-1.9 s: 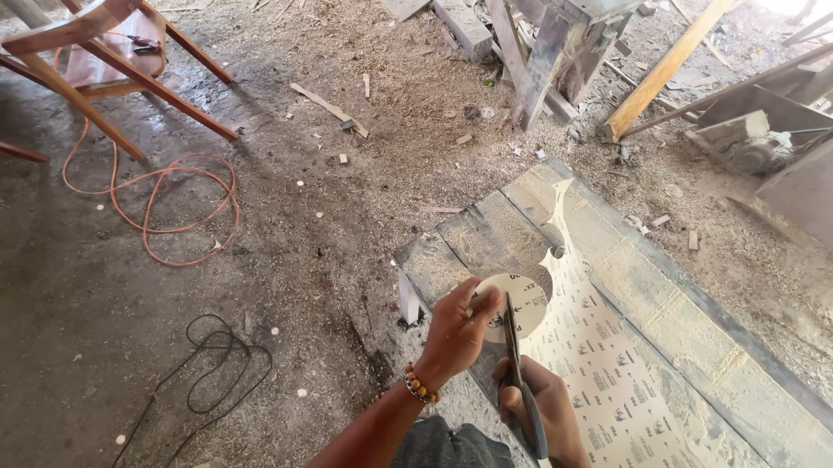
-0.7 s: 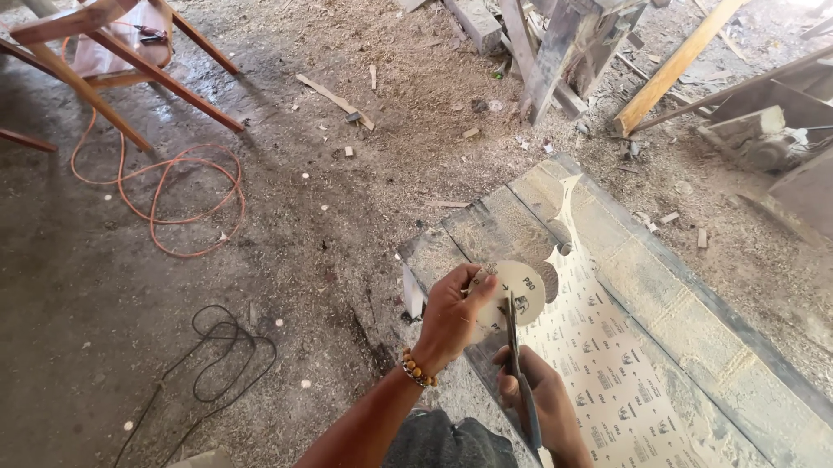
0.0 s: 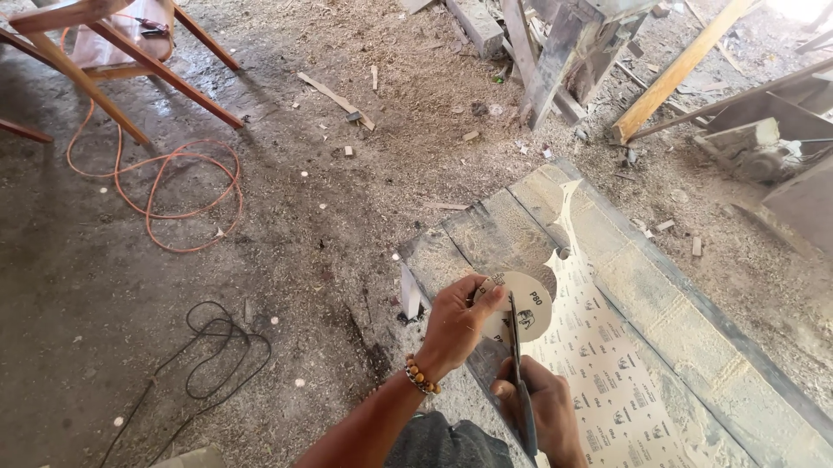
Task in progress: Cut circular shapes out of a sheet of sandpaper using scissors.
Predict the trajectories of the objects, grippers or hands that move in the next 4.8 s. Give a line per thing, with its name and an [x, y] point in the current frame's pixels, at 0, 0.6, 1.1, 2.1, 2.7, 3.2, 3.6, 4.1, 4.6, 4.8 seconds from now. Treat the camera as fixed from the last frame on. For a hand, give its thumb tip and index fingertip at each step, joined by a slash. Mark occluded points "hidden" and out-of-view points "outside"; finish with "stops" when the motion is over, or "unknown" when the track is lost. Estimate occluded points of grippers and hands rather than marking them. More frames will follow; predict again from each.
round sandpaper disc: [515, 307] [516, 310] [514, 318] [502, 302] [511, 314] [514, 317] [519, 323] [519, 326] stops
left hand: [498, 288]/[499, 301] [494, 292]/[499, 288] [496, 296]/[500, 298] [476, 279]/[487, 285] [490, 292]/[499, 300] [499, 304]/[502, 292] [503, 307]/[495, 308] stops
right hand: [493, 381]/[501, 382] [510, 384]/[507, 382] [501, 392]/[510, 388] [500, 386]/[502, 377] [498, 388]/[506, 383] [512, 387]/[498, 366] [511, 384]/[502, 366] [513, 381]/[503, 368] [506, 381]/[500, 368] [517, 383]/[500, 364]

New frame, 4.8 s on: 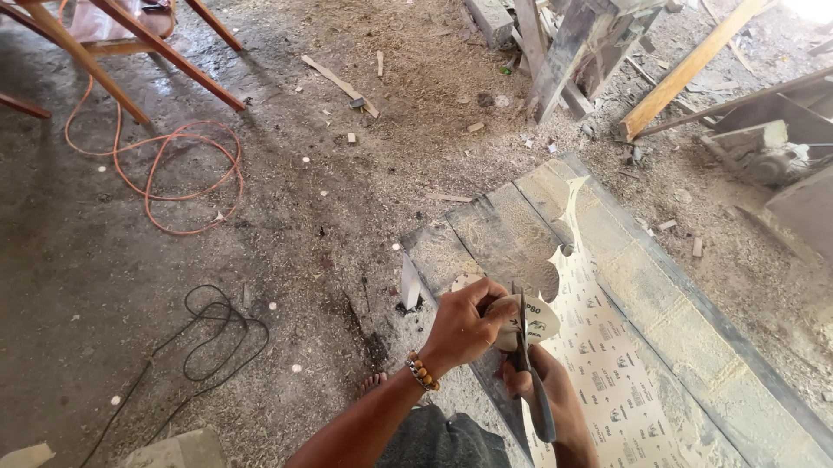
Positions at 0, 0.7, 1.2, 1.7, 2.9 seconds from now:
dark-handled scissors: [527, 364] [513, 379] [534, 374] [514, 365] [519, 358]
round sandpaper disc: [525, 321] [483, 273] [483, 268] [496, 281] [511, 308]
left hand: [513, 304]/[505, 303] [483, 264]/[470, 264] [480, 261]/[471, 254] [485, 274]/[486, 275] [496, 292]/[499, 302]
right hand: [522, 374]/[504, 354] [514, 397]/[493, 370] [524, 385]/[507, 360] [497, 367]/[492, 361] [501, 361]/[500, 356]

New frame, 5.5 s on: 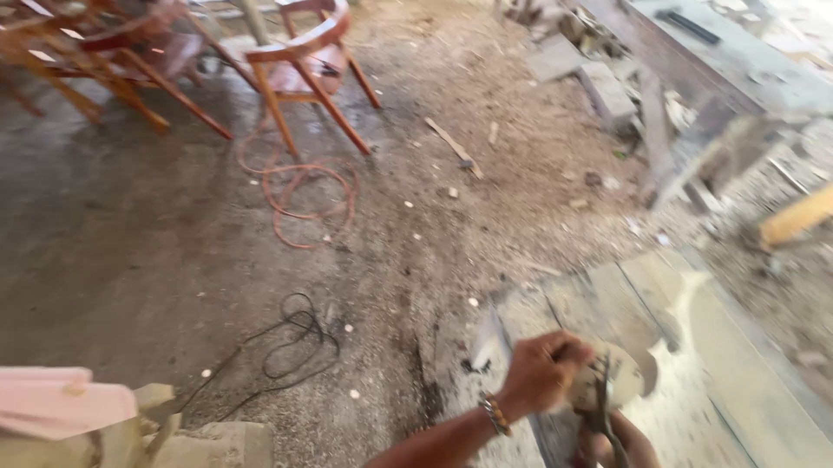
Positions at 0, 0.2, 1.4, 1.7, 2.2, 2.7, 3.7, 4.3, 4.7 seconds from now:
dark-handled scissors: hidden [595, 425] [589, 432] [587, 443] [587, 437] [583, 439] [575, 437] outside outside
round sandpaper disc: [607, 377] [594, 375] [585, 385] [552, 339] [576, 372] [577, 388] [569, 396] [490, 369] [515, 342]
round sandpaper disc: [536, 346] [536, 346] [536, 346] [536, 346] [536, 346] [536, 346] [536, 346] [536, 346] [525, 328]
left hand: [589, 354]/[584, 358] [585, 354]/[581, 361] [575, 361]/[575, 366] [548, 330]/[533, 324] [563, 353]/[564, 354] [565, 361]/[562, 357] [561, 373]/[557, 371] [499, 364]/[486, 344] [514, 359]/[519, 322]

